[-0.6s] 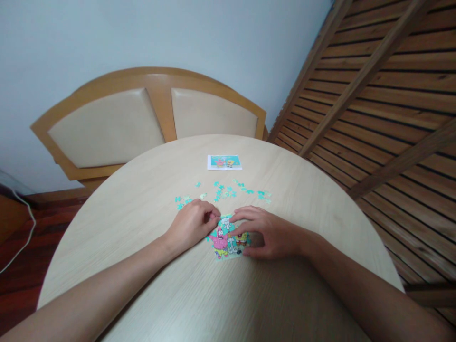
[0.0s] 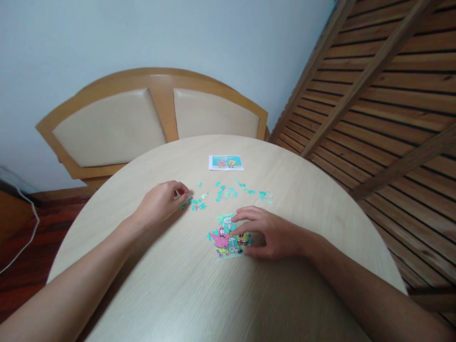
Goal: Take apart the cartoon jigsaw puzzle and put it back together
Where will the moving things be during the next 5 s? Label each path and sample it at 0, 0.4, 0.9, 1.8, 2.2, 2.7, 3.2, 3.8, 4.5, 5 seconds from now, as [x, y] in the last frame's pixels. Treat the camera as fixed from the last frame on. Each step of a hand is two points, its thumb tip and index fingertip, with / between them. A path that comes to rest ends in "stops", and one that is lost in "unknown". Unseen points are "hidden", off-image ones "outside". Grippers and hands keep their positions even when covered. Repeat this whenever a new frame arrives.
turquoise puzzle piece: [195, 207] [195, 207] [198, 212] [217, 220] [218, 221] [217, 221] [195, 197] [187, 195] hidden hidden
turquoise puzzle piece: [202, 206] [202, 206] [202, 206] [202, 206] [202, 206] [202, 206] [202, 206] [202, 206] [202, 206] [214, 210]
left hand: [187, 194]/[188, 196] [195, 209]/[193, 206] [198, 213]/[197, 212] [219, 221]/[221, 226] [218, 222]/[221, 228] [218, 223]/[220, 225] [194, 197]/[194, 195] [188, 196]/[186, 197] [196, 203]/[198, 202] [212, 210]/[212, 212]
right hand: [246, 255]/[231, 236] [246, 253]/[231, 235] [246, 253]/[231, 235] [247, 252]/[232, 235] [246, 252]/[231, 234] [247, 253]/[232, 234] [247, 252]/[232, 234] [247, 251]/[232, 234] [251, 249]/[238, 222] [244, 240]/[235, 222]

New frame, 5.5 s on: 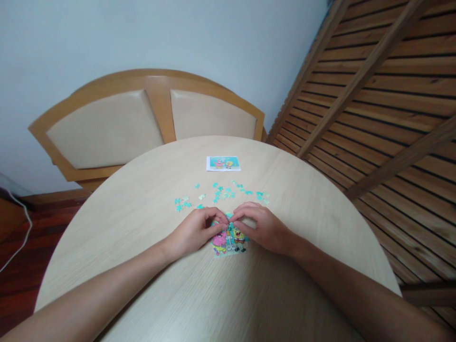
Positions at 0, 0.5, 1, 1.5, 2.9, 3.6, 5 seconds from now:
partly assembled cartoon puzzle: [228, 237] [227, 237] [224, 231] stops
turquoise puzzle piece: [229, 218] [234, 218] [252, 214] [252, 215] [250, 226] stops
left hand: [228, 226]/[227, 228] [226, 229]/[229, 221] [221, 241]/[231, 229] [213, 223]/[220, 217] [204, 207]/[204, 197] [201, 202]/[202, 196] [193, 197]/[192, 193]
right hand: [233, 222]/[231, 224] [238, 217]/[235, 219] [266, 219]/[261, 222] [256, 217]/[249, 214] [269, 196]/[262, 196] [267, 198]/[268, 197] [264, 209]/[263, 206]

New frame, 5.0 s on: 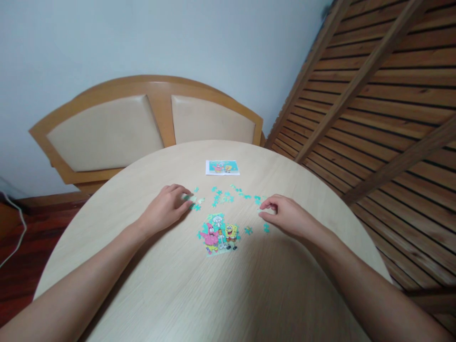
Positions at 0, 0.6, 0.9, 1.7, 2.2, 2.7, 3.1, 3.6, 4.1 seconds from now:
pale green puzzle piece: [261, 210] [256, 212] [247, 217] [218, 233] [210, 247] [210, 252] stops
left hand: [192, 201]/[191, 197] [206, 230]/[215, 220] [211, 232]/[218, 228] [218, 232]/[218, 236] [211, 243]/[215, 247] [209, 245]/[211, 252] [208, 245]/[209, 253] [207, 254]/[205, 253] [207, 253]/[204, 252]
right hand: [262, 213]/[261, 210] [256, 216]/[256, 212] [246, 220]/[243, 217] [224, 257]/[223, 236] [225, 257]/[221, 243] stops

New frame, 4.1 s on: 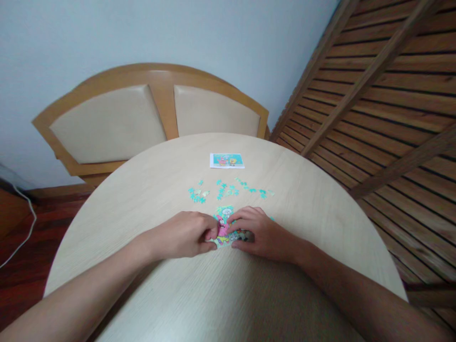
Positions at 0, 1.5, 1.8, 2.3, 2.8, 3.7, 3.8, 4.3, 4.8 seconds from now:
pale green puzzle piece: hidden hidden hidden hidden hidden [197, 191] [198, 192] [226, 215] [240, 222]
left hand: [212, 244]/[209, 244] [197, 195]/[200, 191] [197, 193]/[199, 190] [196, 193]/[196, 191] [196, 193]/[197, 190] [197, 194]/[199, 191] [198, 194]/[200, 192] [223, 216]/[225, 213] [232, 245]/[240, 234]
right hand: [230, 247]/[225, 235] [242, 235]/[237, 222] [250, 218]/[243, 216] [251, 217]/[245, 213] [250, 217]/[244, 214] [250, 218]/[244, 214] [250, 218]/[243, 214] [240, 220]/[236, 215] [245, 223]/[238, 223]

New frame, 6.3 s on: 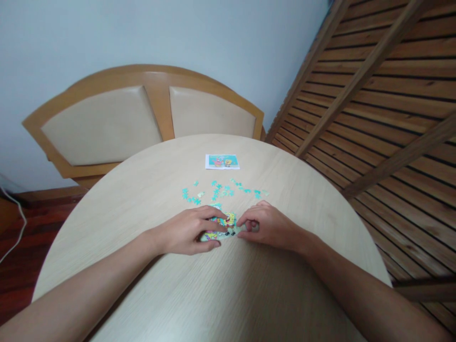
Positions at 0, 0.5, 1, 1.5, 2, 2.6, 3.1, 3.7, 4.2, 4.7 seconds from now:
partly assembled cartoon puzzle: [219, 224] [219, 224] [219, 224] [221, 225] [220, 226] [222, 229] stops
turquoise puzzle piece: hidden hidden hidden hidden [264, 221] [257, 222] [249, 228] [245, 233] [250, 226] [249, 221]
pale green puzzle piece: [238, 230] [237, 231] [237, 230] [238, 232] [238, 234] [239, 241] [243, 244] stops
left hand: [219, 246]/[231, 233] [218, 245]/[231, 233] [218, 246]/[231, 234] [219, 249]/[232, 235] [219, 249]/[231, 237] [220, 254]/[233, 246] [221, 259]/[234, 249] stops
right hand: [238, 236]/[238, 229] [239, 232]/[241, 232] [249, 225]/[247, 220] [250, 220]/[252, 220] [269, 223]/[263, 219] [262, 225]/[257, 220] [250, 233]/[244, 229] [246, 239]/[243, 232] [253, 229]/[248, 229] [253, 215]/[250, 213]

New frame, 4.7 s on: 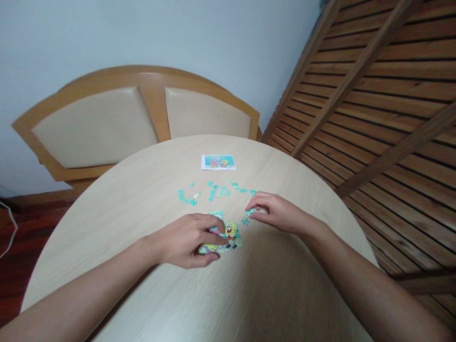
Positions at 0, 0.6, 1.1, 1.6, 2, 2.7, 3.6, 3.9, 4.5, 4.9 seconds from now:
left hand: [218, 259]/[232, 249] [218, 258]/[231, 249] [217, 258]/[230, 247] [246, 290]/[257, 244] [242, 289]/[254, 244] [242, 290]/[254, 245] [242, 287]/[254, 248] stops
right hand: [249, 215]/[247, 213] [245, 222]/[243, 219] [247, 218]/[244, 223] [244, 218]/[240, 219] [245, 219]/[240, 223] [247, 222]/[241, 223] [248, 223]/[241, 224] [248, 225]/[243, 226] stops

